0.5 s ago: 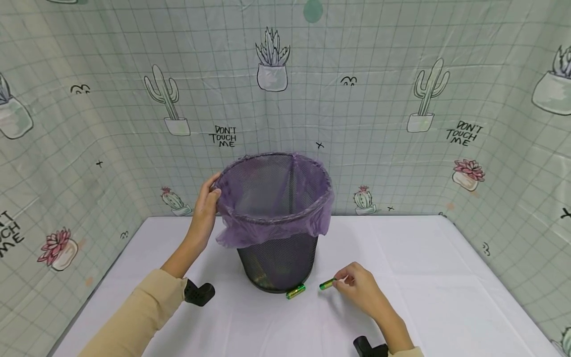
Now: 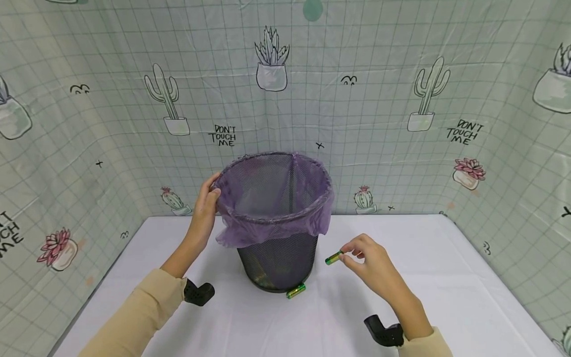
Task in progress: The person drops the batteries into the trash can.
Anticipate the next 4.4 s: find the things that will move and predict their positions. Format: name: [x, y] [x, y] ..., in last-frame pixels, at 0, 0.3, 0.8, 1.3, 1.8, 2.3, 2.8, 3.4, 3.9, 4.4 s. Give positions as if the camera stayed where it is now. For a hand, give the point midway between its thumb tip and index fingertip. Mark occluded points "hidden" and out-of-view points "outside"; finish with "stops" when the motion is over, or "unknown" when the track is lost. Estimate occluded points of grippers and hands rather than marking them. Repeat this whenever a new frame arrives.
green AA battery: [334, 258] [339, 246] [341, 227] [331, 202] [322, 193] [314, 196] hidden hidden hidden hidden
right hand: [342, 255] [344, 241] [346, 221] [338, 193] [327, 182] [318, 190] [316, 198] [316, 198] [332, 203] [324, 245]

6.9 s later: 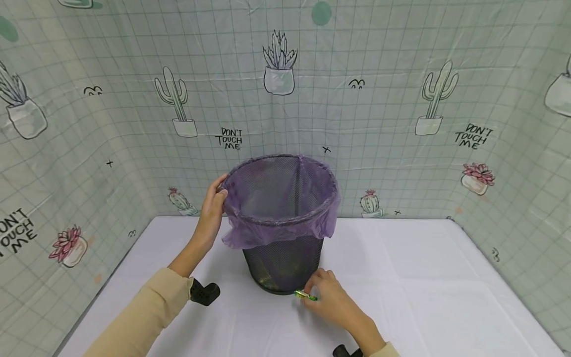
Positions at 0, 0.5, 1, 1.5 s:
green AA battery: [306, 296] [316, 273] [322, 234] [318, 192]
right hand: [304, 297] [314, 274] [323, 240] [320, 197]

